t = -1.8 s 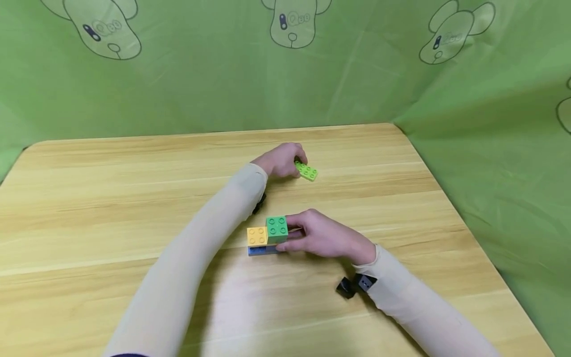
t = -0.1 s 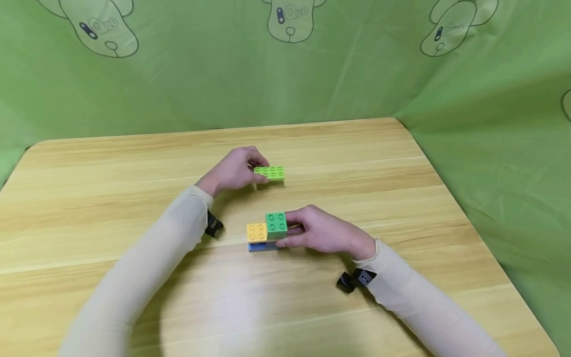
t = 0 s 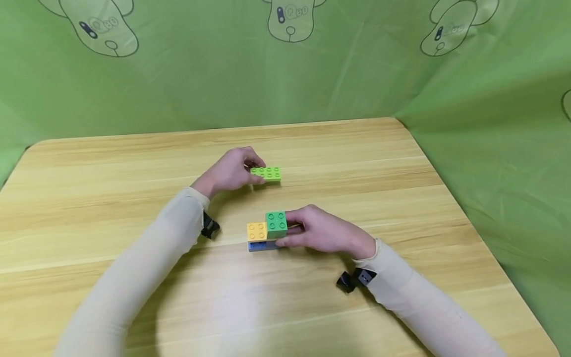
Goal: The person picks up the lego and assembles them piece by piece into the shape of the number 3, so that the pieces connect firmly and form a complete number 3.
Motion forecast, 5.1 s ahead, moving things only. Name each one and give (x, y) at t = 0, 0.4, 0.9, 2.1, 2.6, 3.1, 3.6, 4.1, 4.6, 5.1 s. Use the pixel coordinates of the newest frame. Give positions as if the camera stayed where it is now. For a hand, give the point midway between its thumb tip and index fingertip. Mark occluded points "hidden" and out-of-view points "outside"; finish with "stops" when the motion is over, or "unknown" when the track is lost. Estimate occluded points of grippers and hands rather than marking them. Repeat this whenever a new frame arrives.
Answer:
lime green flat 2x4 lego plate: (266, 174) (258, 177) (255, 177) (244, 178) (240, 180) (233, 185) (231, 189) (228, 191) (232, 197) (242, 201)
left hand: (280, 175) (271, 178) (269, 178) (256, 180) (250, 182) (244, 185) (241, 190) (238, 192) (242, 197) (250, 204)

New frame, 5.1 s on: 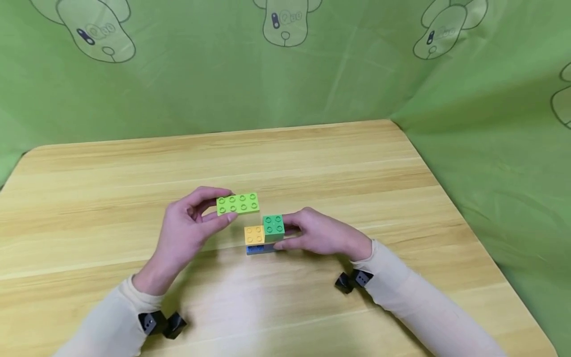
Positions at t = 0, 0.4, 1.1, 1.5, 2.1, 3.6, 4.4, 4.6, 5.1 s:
lime green flat 2x4 lego plate: (238, 203) (244, 208) (256, 215) (261, 217) (264, 221) stops
left hand: (246, 206) (253, 211) (264, 217) (271, 218) (273, 223) (274, 224) (273, 224) (273, 224) (265, 232)
right hand: (285, 240) (285, 239) (283, 236) (283, 236) (284, 237) (289, 221) stops

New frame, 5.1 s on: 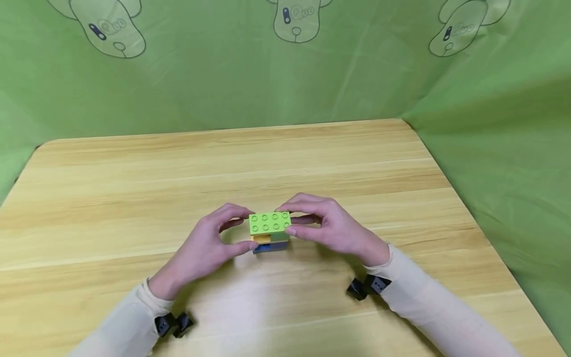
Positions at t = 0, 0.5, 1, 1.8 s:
lime green flat 2x4 lego plate: (269, 223) (270, 220) (266, 183) hidden
stack of blue, yellow and green lego bricks: (270, 241) (270, 239) (268, 214) hidden
left hand: (272, 231) (270, 234) (267, 211) unknown
right hand: (295, 223) (298, 218) (294, 183) unknown

